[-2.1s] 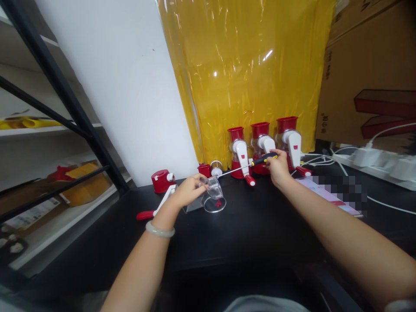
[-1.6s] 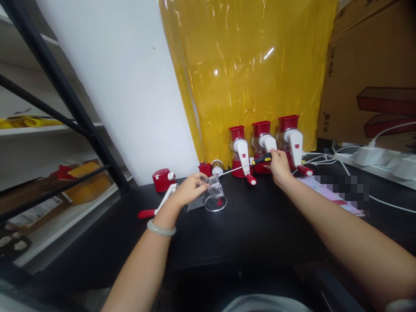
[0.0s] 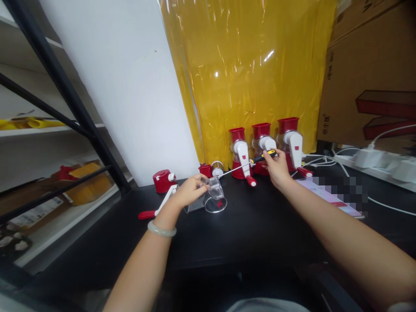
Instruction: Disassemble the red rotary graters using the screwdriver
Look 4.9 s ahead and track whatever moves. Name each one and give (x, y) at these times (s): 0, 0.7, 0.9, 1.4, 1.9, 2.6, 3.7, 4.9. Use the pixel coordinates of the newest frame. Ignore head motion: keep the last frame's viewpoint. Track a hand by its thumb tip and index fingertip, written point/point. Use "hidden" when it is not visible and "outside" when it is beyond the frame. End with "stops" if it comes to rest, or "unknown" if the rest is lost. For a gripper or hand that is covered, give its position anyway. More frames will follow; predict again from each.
right hand: (263, 151)/(271, 150) (264, 151)/(270, 151) (264, 153)/(270, 151) (267, 151)/(270, 154) (263, 153)/(271, 153) (265, 151)/(270, 153) (272, 151)/(270, 154) (271, 154)/(269, 154)

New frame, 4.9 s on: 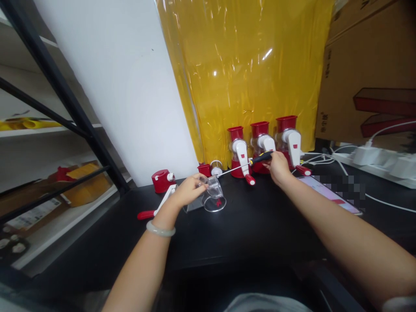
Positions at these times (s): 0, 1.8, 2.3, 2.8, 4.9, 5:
clear plastic grater housing: (207, 193) (209, 193) (214, 192) (216, 192) (206, 193) (206, 193)
left hand: (208, 185)/(204, 193) (210, 184)/(206, 195) (212, 183)/(211, 193) (217, 185)/(213, 194) (206, 186)/(205, 194) (206, 186)/(206, 192)
right hand: (270, 153)/(268, 153) (271, 148)/(270, 151) (274, 148)/(275, 149) (278, 146)/(280, 149) (271, 146)/(270, 153) (270, 148)/(271, 154)

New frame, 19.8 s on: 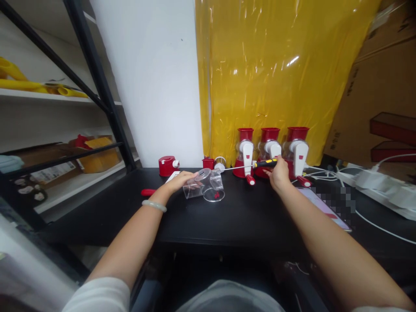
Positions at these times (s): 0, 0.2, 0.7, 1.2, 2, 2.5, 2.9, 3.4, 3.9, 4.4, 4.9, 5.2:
right hand: (278, 154)/(276, 159) (276, 153)/(276, 158) (272, 150)/(275, 158) (272, 152)/(272, 157) (269, 153)/(275, 156) (266, 154)/(276, 156) (266, 155)/(275, 155) (265, 155)/(273, 155) (267, 160)/(272, 156) (266, 155)/(274, 156) stops

